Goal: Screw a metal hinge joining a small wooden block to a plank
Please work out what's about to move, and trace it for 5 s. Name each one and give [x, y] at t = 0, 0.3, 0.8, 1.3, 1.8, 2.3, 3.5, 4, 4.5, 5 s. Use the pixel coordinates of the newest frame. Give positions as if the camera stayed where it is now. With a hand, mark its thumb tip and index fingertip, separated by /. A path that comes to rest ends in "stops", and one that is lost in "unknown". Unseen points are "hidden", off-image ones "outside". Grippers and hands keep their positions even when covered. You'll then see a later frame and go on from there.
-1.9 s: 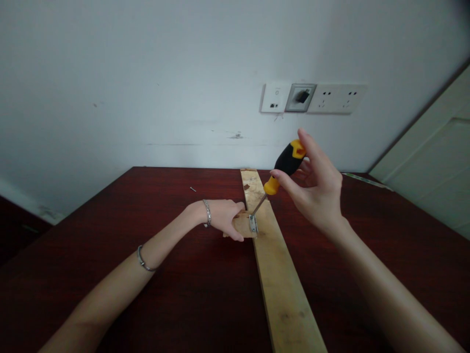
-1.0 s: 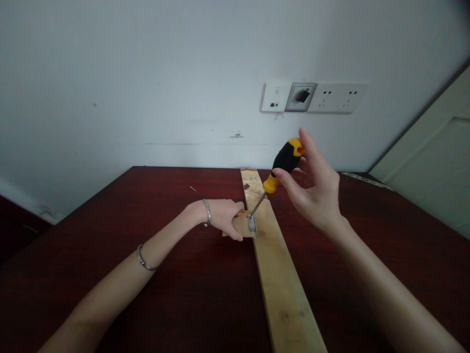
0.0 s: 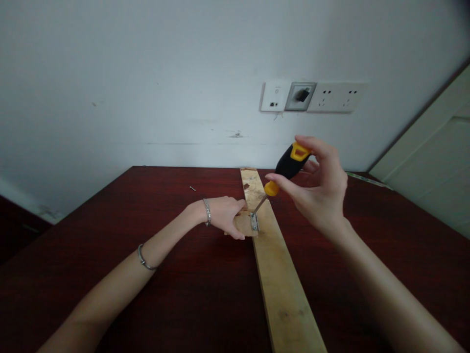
small wooden block: [244, 225] [244, 224] [247, 228] stops
metal hinge: [254, 223] [255, 222] [258, 225] stops
left hand: [244, 241]/[243, 214] [245, 241]/[243, 213] [246, 244]/[247, 216] [249, 247]/[249, 218] stops
right hand: [271, 177]/[294, 138] [274, 181]/[292, 137] [277, 175]/[298, 129] [273, 174]/[296, 129] [271, 179]/[290, 131] [270, 176]/[292, 134] [268, 176]/[290, 134] [268, 176]/[288, 137] [268, 174]/[283, 139] [269, 177]/[287, 133]

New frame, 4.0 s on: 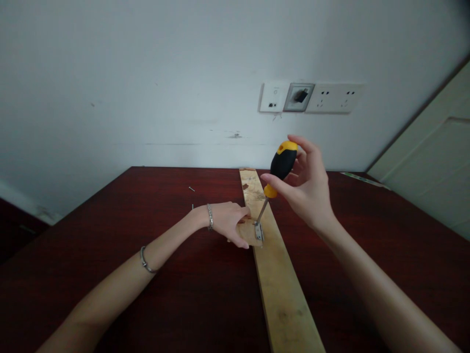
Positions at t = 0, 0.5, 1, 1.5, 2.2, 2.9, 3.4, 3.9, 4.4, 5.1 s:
yellow and black screwdriver: [275, 182] [276, 184] [273, 183] [275, 179] [272, 177] [281, 186] [270, 216] [271, 214] [276, 179] [276, 179]
small wooden block: [248, 233] [247, 232] [246, 231] [247, 229] [245, 227] [241, 223] stops
metal hinge: [258, 231] [257, 231] [257, 229] [257, 228] [256, 226] [252, 220] stops
left hand: [247, 250]/[248, 221] [247, 250]/[247, 220] [247, 248]/[246, 220] [247, 247]/[246, 220] [246, 245]/[245, 218] [241, 240]/[241, 214] [237, 235]/[238, 213] [237, 235]/[238, 212] [239, 237]/[236, 215] [240, 237]/[237, 215]
right hand: [267, 177]/[286, 138] [267, 175]/[281, 141] [267, 178]/[285, 135] [276, 173]/[293, 129] [275, 175]/[294, 128] [280, 167]/[293, 136] [259, 201]/[257, 186] [261, 198]/[261, 182] [278, 168]/[297, 134] [276, 170]/[299, 130]

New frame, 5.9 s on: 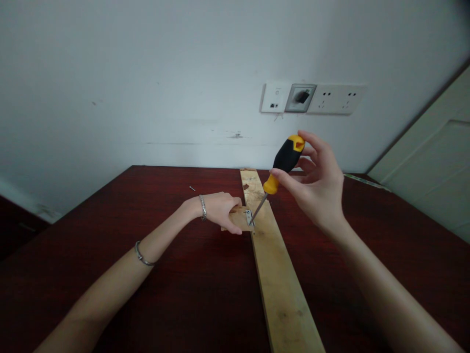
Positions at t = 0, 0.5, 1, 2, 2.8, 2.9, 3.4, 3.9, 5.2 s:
yellow and black screwdriver: [275, 178] [278, 179] [276, 180] [275, 182] [268, 187] [269, 187] [270, 187] [272, 187] [273, 215]
small wooden block: [239, 220] [239, 219] [240, 221] [239, 221] [242, 225] [243, 224] [242, 223] [241, 223] [232, 204]
metal hinge: [249, 217] [251, 216] [252, 219] [251, 218] [253, 222] [254, 222] [253, 221] [252, 220] [241, 202]
left hand: [240, 235]/[238, 212] [241, 234]/[240, 212] [242, 236]/[242, 214] [242, 235]/[241, 212] [244, 240]/[243, 216] [245, 240]/[243, 216] [244, 239]/[243, 215] [243, 238]/[241, 215] [232, 218]/[233, 198]
right hand: [276, 172]/[298, 131] [278, 178]/[302, 127] [278, 175]/[294, 131] [288, 166]/[298, 134] [265, 177]/[275, 143] [267, 175]/[275, 141] [269, 176]/[277, 141] [269, 176]/[279, 146] [262, 197]/[263, 187]

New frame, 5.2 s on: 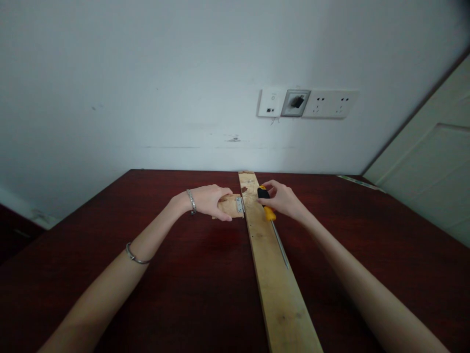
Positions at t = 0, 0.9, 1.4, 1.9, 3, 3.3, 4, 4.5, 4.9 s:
yellow and black screwdriver: [271, 218] [268, 225] stops
right hand: [259, 200]/[261, 190] [256, 212]/[258, 200] [255, 212]/[258, 200] [256, 205]/[257, 194] [248, 219]/[240, 196] [248, 218]/[239, 197] [250, 214]/[241, 202] [246, 211]/[243, 203] [245, 210]/[243, 200]

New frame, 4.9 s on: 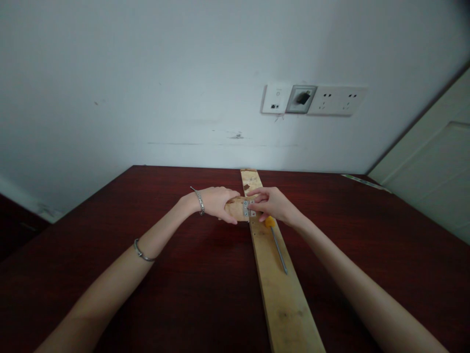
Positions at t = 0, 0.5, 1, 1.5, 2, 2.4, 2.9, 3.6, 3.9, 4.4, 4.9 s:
left hand: [236, 225]/[238, 204] [237, 225]/[237, 204] [237, 223]/[238, 205] [237, 222]/[239, 203] [238, 223]/[239, 199] [238, 223]/[239, 199] [239, 224]/[240, 201] [236, 223]/[242, 199] [236, 221]/[244, 195] [244, 219]/[248, 191] [241, 219]/[247, 192]
right hand: [248, 208]/[245, 198] [249, 207]/[247, 198] [249, 204]/[249, 197] [249, 204]/[248, 197] [246, 207]/[251, 209] [249, 206]/[252, 211] [250, 205]/[253, 210] [249, 206]/[253, 210] [249, 204]/[250, 208] stops

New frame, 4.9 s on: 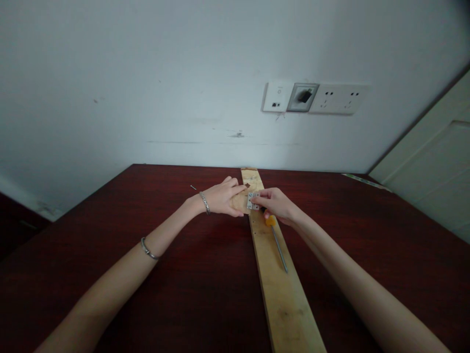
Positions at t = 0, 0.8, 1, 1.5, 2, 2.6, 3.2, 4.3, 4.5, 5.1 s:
small wooden block: [239, 202] [239, 203] [239, 202] [239, 203] [240, 202] [240, 202] [241, 201] [194, 189] [179, 190] [171, 199]
metal hinge: [253, 201] [253, 201] [253, 201] [253, 201] [254, 200] [254, 200] [254, 199] [262, 197] [261, 196] [258, 192]
left hand: [242, 218]/[248, 191] [242, 220]/[246, 195] [241, 219]/[245, 194] [241, 218]/[245, 194] [243, 218]/[248, 191] [248, 217]/[247, 193] [249, 215]/[245, 190] [207, 193]/[199, 190] [190, 191]/[183, 191] [184, 201]/[177, 196]
right hand: [249, 201]/[251, 205] [248, 202]/[253, 206] [249, 201]/[252, 205] [249, 201]/[251, 205] [249, 200]/[252, 205] [249, 199]/[252, 205] [253, 197]/[254, 201] [262, 196]/[264, 200] [260, 196]/[262, 200] [260, 188]/[259, 193]

